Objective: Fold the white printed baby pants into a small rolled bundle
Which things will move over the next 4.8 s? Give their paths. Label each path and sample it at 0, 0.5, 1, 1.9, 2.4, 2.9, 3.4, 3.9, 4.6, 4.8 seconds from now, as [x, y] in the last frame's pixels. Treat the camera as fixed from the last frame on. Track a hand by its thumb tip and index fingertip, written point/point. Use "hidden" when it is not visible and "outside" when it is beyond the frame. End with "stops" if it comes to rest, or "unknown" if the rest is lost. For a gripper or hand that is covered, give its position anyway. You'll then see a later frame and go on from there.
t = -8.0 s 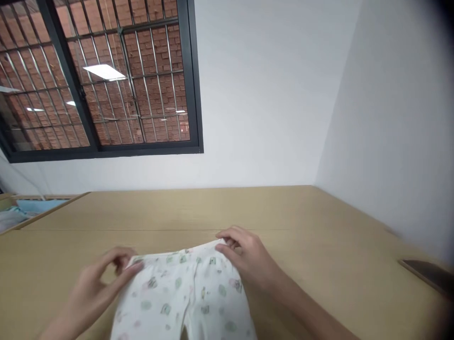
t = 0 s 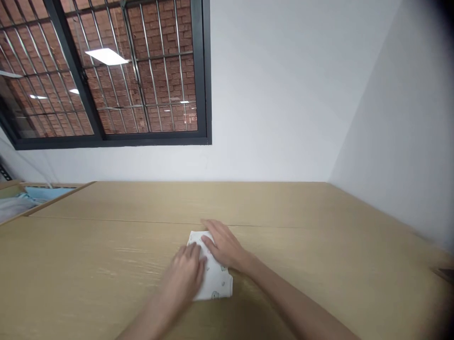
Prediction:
white printed baby pants: [211, 269] [206, 252] [206, 252] [207, 261] [209, 246] [207, 243] [203, 239] [203, 239] [209, 236] [213, 232]
right hand: [205, 236]/[200, 223] [186, 310]/[170, 292] [195, 252]/[186, 236] [223, 303]/[210, 271] [218, 249]/[215, 248] [218, 230]/[217, 228] [203, 247]/[198, 231] [207, 249]/[210, 229] [220, 243]/[210, 232] [219, 233]/[215, 229]

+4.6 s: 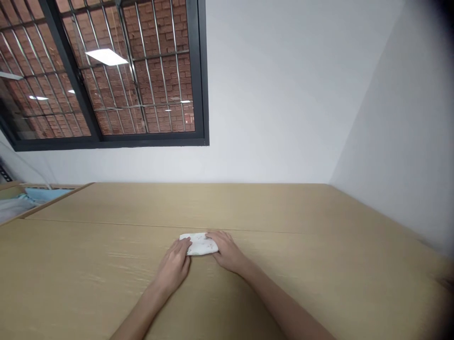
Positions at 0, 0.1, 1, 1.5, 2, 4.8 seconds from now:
white printed baby pants: [200, 244] [204, 240] [205, 230] [202, 222] [194, 231] hidden
left hand: [184, 255]/[193, 243] [188, 250]/[193, 245] [196, 254]/[196, 240] [205, 276]/[207, 257] [208, 281]/[210, 260] unknown
right hand: [214, 249]/[204, 237] [213, 239]/[209, 235] [216, 237]/[213, 225] [200, 255]/[189, 240] [205, 237]/[210, 222] unknown

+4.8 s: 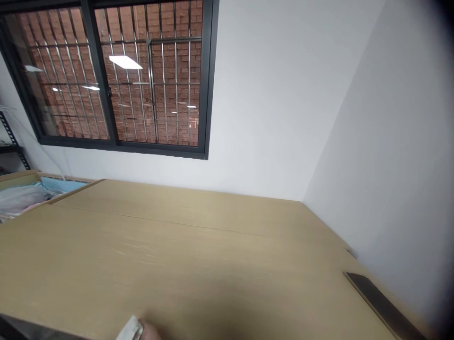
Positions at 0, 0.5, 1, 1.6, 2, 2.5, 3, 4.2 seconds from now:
white printed baby pants: hidden hidden [164, 308] [188, 279] [190, 268] [193, 259] stops

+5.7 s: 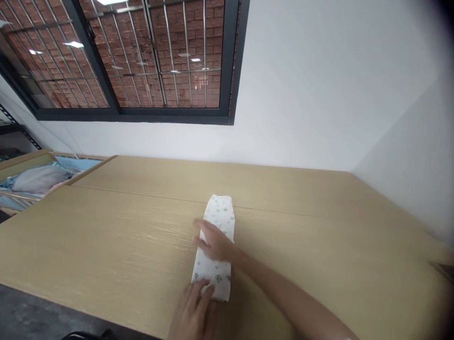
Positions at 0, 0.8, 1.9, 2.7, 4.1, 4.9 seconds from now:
white printed baby pants: [216, 247] [216, 247] [222, 252] [240, 281] [234, 250] [234, 250]
left hand: [207, 304]/[213, 288] [218, 314]/[219, 292] [209, 303]/[218, 297] [228, 336]/[232, 324] [250, 310]/[240, 286] [241, 299]/[242, 270]
right hand: [196, 238]/[193, 224] [208, 218]/[206, 205] [240, 307]/[231, 299] [265, 319]/[255, 313] [225, 292]/[209, 274] [220, 242]/[213, 226]

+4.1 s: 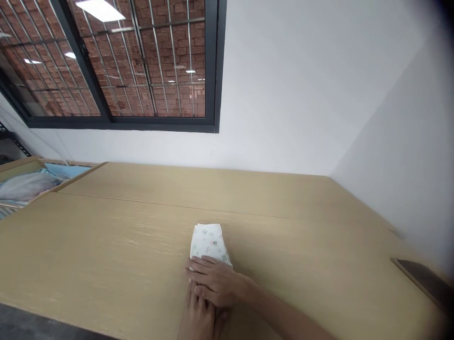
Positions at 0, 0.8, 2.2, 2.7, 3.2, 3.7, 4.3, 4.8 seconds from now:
white printed baby pants: [209, 249] [209, 249] [211, 215] [209, 209] stops
left hand: [223, 309]/[214, 286] [216, 299]/[217, 270] [202, 225]/[204, 227] [203, 212]/[201, 213] [203, 208]/[203, 201] [209, 214]/[207, 202] [211, 217]/[207, 206] [202, 211]/[204, 205]
right hand: [196, 291]/[183, 274] [199, 244]/[194, 229] [219, 239]/[215, 224] [219, 206]/[217, 207] [217, 202]/[216, 198] [211, 209]/[210, 199] [213, 209]/[214, 200] [218, 210]/[216, 201]

